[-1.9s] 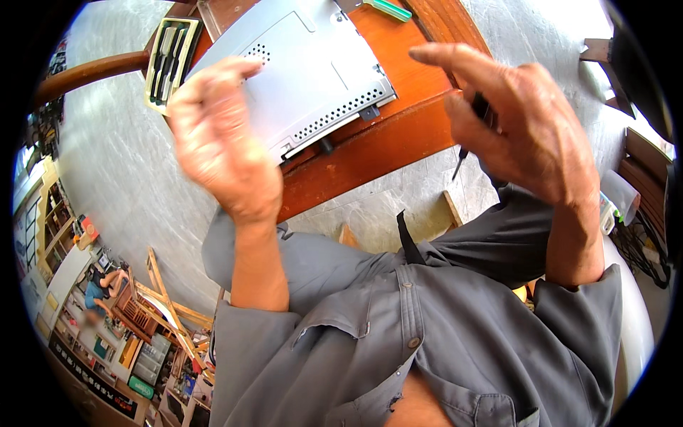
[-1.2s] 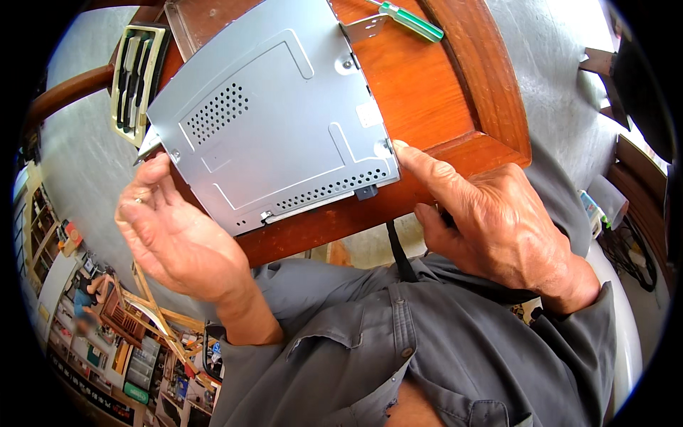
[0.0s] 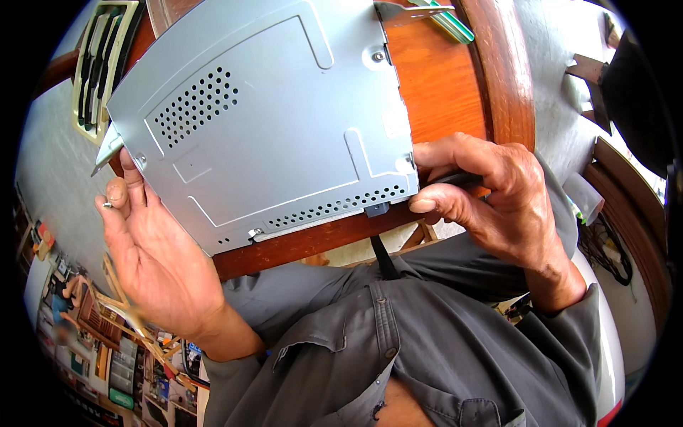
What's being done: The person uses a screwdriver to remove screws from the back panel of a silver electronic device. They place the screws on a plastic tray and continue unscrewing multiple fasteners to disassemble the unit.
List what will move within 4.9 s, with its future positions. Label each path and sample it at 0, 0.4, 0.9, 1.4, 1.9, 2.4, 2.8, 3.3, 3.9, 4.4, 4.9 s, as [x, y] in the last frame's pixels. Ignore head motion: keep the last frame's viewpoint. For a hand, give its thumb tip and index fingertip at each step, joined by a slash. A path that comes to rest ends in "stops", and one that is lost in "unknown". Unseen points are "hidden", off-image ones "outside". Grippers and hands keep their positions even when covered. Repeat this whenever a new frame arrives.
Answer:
black precision screwdriver with green cap: [457, 177] [447, 194] [477, 184] [479, 154] [472, 158] [477, 175] [487, 174] [487, 141] [491, 135] [509, 137] [509, 146]
small silver screw: [107, 205] [101, 209] [190, 272] hidden hidden hidden hidden hidden hidden hidden hidden
left hand: [97, 209]/[114, 208] [89, 217]/[112, 197] [173, 300]/[179, 246] [368, 253]/[330, 236] [378, 254]/[338, 231] [390, 238]/[364, 235] [392, 227]/[370, 229] [408, 237]/[367, 218] [384, 215]/[367, 220] [426, 228]/[386, 224] [414, 250]/[383, 242]
right hand: [410, 212]/[414, 166] [407, 213]/[419, 185] [497, 170]/[486, 171] [510, 153]/[489, 139] [499, 160]/[495, 137] [499, 182]/[509, 167] [505, 178]/[517, 168] [505, 143]/[500, 128] [512, 138]/[505, 122] [532, 135]/[528, 126] [536, 141]/[531, 130]

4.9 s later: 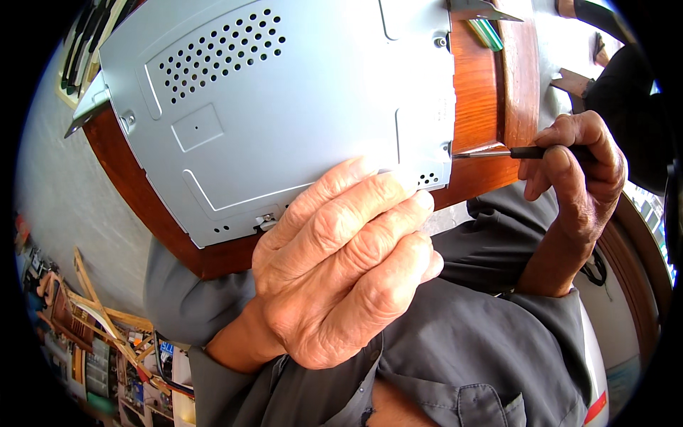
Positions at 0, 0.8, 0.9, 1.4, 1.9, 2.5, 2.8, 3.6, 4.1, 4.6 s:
silver metal electronic device: [288, 109] [348, 160] [348, 160] [266, 74] [260, 64] [273, 64] [269, 64] [222, 72] [252, 76] [329, 93]
black precision screwdriver with green cap: [525, 153] [532, 138] [535, 141] [523, 143] [539, 159] [525, 143] [516, 136] [544, 202] [534, 181] [517, 149]
left hand: [438, 246]/[418, 238] [314, 295]/[288, 240] [337, 280]/[315, 240] [106, 128]/[118, 135] [111, 107]/[125, 120] [120, 103]/[126, 112] [120, 99]/[125, 103] [95, 123]/[105, 131] [99, 129]/[93, 138] [291, 217]/[280, 192]
right hand: [552, 151]/[543, 140] [554, 157]/[542, 124] [557, 156]/[551, 128] [535, 158]/[525, 131] [555, 174]/[537, 146] [550, 152]/[523, 131] [538, 149]/[517, 130] [544, 202]/[549, 190] [528, 188]/[540, 174] [526, 167]/[530, 147]

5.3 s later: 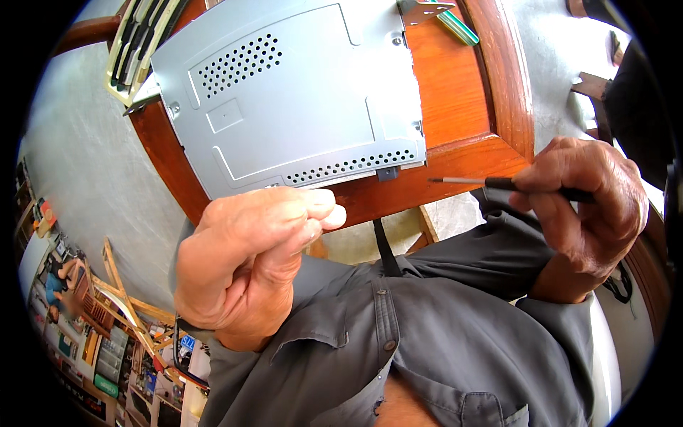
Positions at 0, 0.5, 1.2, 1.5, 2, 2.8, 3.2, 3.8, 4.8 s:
silver metal electronic device: [293, 91] [293, 91] [293, 91] [293, 91] [303, 107] [308, 109] [302, 105] [312, 93] [308, 84]
black precision screwdriver with green cap: [506, 184] [518, 155] [510, 155] [502, 152] [512, 194] [547, 142] [551, 136] [521, 133] [548, 153]
small silver screw: hidden hidden [136, 233] [175, 195] hidden hidden hidden hidden hidden
left hand: [307, 225]/[298, 206] [270, 274]/[245, 232] [128, 239]/[155, 212] [153, 190]/[186, 169] [221, 150]/[233, 139] [238, 130]/[236, 117] [234, 132]/[233, 119] [243, 129]/[240, 114] [224, 132]/[229, 121]
right hand: [545, 184]/[531, 170] [559, 157]/[548, 137] [552, 158]/[536, 137] [536, 157]/[527, 147] [457, 152]/[462, 125] [494, 114]/[494, 102] [511, 107]/[503, 96] [465, 121]/[466, 104] [534, 103]/[512, 65]

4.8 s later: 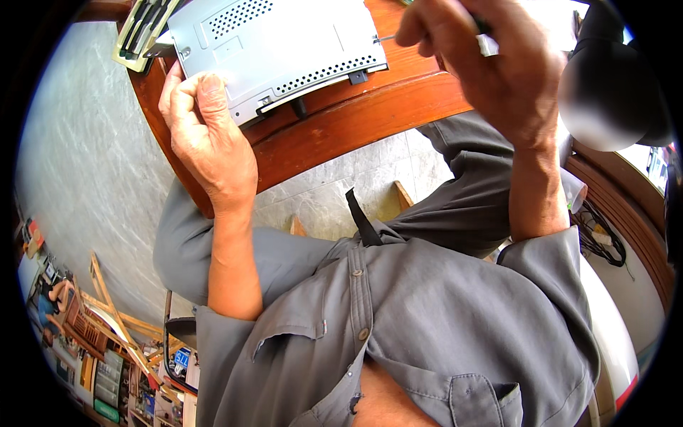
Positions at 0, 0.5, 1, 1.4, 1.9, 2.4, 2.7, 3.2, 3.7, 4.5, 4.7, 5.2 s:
black precision screwdriver with green cap: [448, 30] [497, 10] [405, 168] [401, 154] [452, 67] [433, 43] [435, 41] [433, 35] [429, 29] [433, 27] stops
small silver screw: hidden hidden [335, 137] [340, 126] [368, 83] [389, 54] [390, 51] [393, 50] [395, 49] [398, 48] [396, 48] [401, 50]
left hand: [215, 76]/[217, 78] [198, 81]/[198, 79] [313, 129]/[311, 146] [330, 124]/[330, 144] [334, 127]/[337, 150] [319, 149]/[316, 169] [300, 159]/[308, 170] [290, 175]/[300, 181] [274, 183]/[297, 187] [297, 193]/[300, 184] [300, 194]/[301, 183] [304, 200]/[306, 185]
right hand: [423, 1]/outside [500, 6]/outside [366, 154]/[352, 121] [363, 160]/[355, 119] [395, 78]/[398, 59] [396, 56]/[403, 48] [393, 55]/[404, 48] [396, 54]/[402, 49] [395, 52]/[407, 50] [396, 48]/[408, 45] [394, 50]/[407, 47] [399, 51]/[414, 50]

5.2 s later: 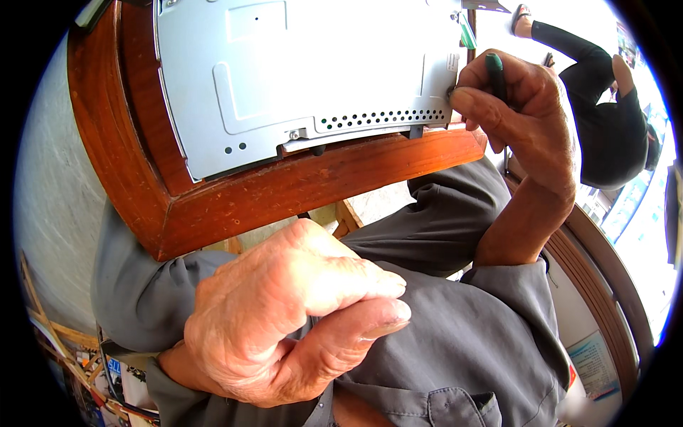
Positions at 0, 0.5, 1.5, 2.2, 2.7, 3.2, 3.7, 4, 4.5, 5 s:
black precision screwdriver with green cap: [498, 91] [498, 89] [496, 84] [494, 89] [516, 156] [504, 143] [499, 142] [494, 139] [581, 135] [541, 134]
small silver screw: [449, 92] [449, 89] [449, 82] [451, 122] [451, 165] [451, 140] [444, 143] [433, 132] [416, 116] [423, 118]
left hand: [386, 310]/[374, 281] [390, 298]/[379, 280] [391, 285]/[388, 269] [398, 227]/[392, 208] [426, 179]/[436, 149] [417, 149]/[440, 132] [424, 162]/[435, 141] [420, 154]/[429, 140] [417, 128]/[414, 115] [422, 130]/[419, 116]
right hand: [454, 97]/[458, 95] [454, 94]/[458, 91] [456, 86]/[453, 80] [456, 85]/[463, 87] [465, 181]/[468, 166] [466, 165]/[456, 145] [457, 162]/[452, 153] [450, 153]/[446, 141] unknown

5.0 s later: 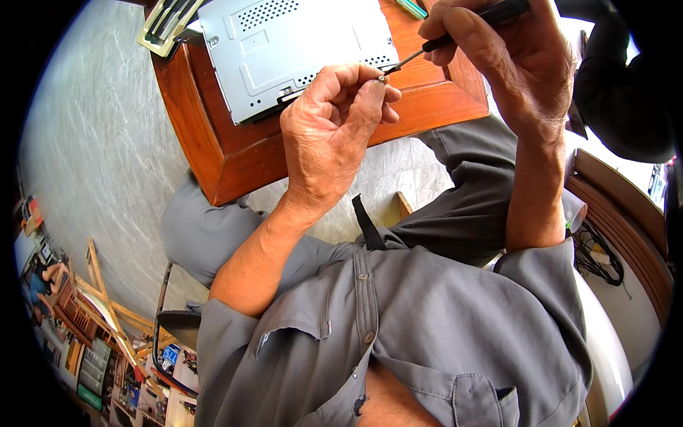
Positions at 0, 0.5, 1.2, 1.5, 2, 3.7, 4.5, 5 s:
black precision screwdriver with green cap: [442, 39] [431, 44] [438, 39] [415, 33] hidden hidden hidden hidden
small silver screw: [381, 78] [380, 78] [391, 64] hidden hidden hidden hidden hidden
left hand: [379, 85]/[381, 79] [379, 87]/[380, 79] [385, 73]/[385, 62] [392, 46]/[391, 37] [375, 44]/[369, 32] [376, 40]/[372, 34] [373, 42]/[392, 12] [372, 39]/[375, 21]
right hand: [457, 8]/outside [441, 14]/outside [444, 22]/outside outside [402, 3]/outside outside outside outside

